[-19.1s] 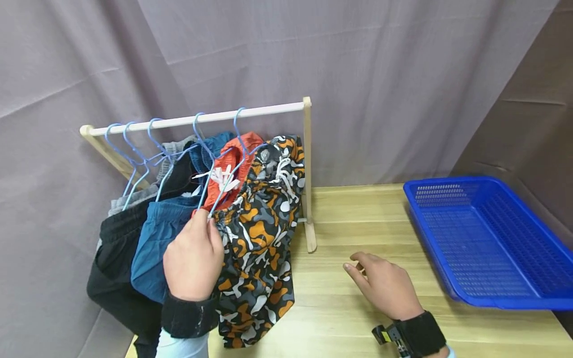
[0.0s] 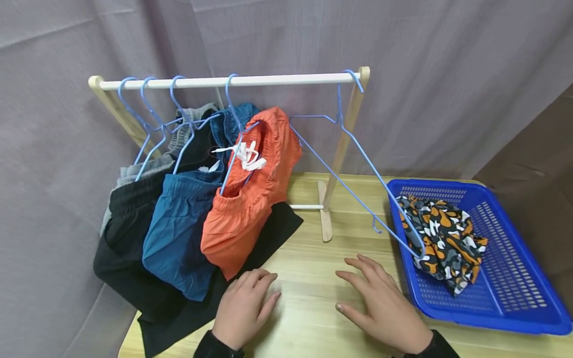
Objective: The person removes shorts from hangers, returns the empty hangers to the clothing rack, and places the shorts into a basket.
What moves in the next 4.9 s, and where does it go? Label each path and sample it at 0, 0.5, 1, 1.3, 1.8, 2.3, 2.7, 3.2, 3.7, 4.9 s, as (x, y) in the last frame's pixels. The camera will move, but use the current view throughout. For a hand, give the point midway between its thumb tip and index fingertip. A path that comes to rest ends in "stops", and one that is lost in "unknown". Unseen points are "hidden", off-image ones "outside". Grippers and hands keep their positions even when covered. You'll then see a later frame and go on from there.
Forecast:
orange shorts: (250, 192) (250, 192) (254, 189) (254, 189) (251, 180) (247, 204) (251, 236) (279, 285) (314, 300) (331, 295)
blue hanger with notched shoulders: (242, 132) (242, 132) (241, 134) (241, 134) (237, 126) (218, 157) (217, 197) (266, 255) (317, 264) (365, 251)
left hand: (288, 281) (238, 251) (228, 214) (227, 208) (214, 206) (182, 240) (171, 271) (201, 300) (251, 290) (243, 279)
right hand: (346, 286) (344, 293) (342, 305) (342, 313) (337, 316) (337, 306) (356, 286) (379, 262) (393, 276) (446, 273)

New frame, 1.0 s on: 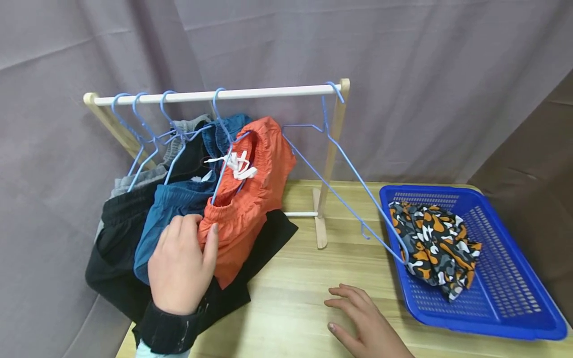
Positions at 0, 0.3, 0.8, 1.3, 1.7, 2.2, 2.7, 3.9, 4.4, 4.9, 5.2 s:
orange shorts: (246, 197) (247, 197) (243, 188) (238, 212) (242, 243) (270, 292) (305, 307) (323, 301) (338, 302) (355, 299) (357, 303)
blue hanger with notched shoulders: (231, 143) (231, 143) (227, 136) (207, 166) (206, 205) (254, 261) (306, 270) (352, 256) (377, 253) (382, 243) (369, 248)
left hand: (218, 222) (217, 216) (204, 214) (171, 247) (159, 279) (189, 307) (240, 297) (233, 286) (232, 292) (262, 300) (277, 303)
right hand: (335, 312) (335, 320) (330, 323) (328, 313) (344, 291) (366, 267) (381, 281) (432, 277) (452, 272) (445, 270) (434, 272)

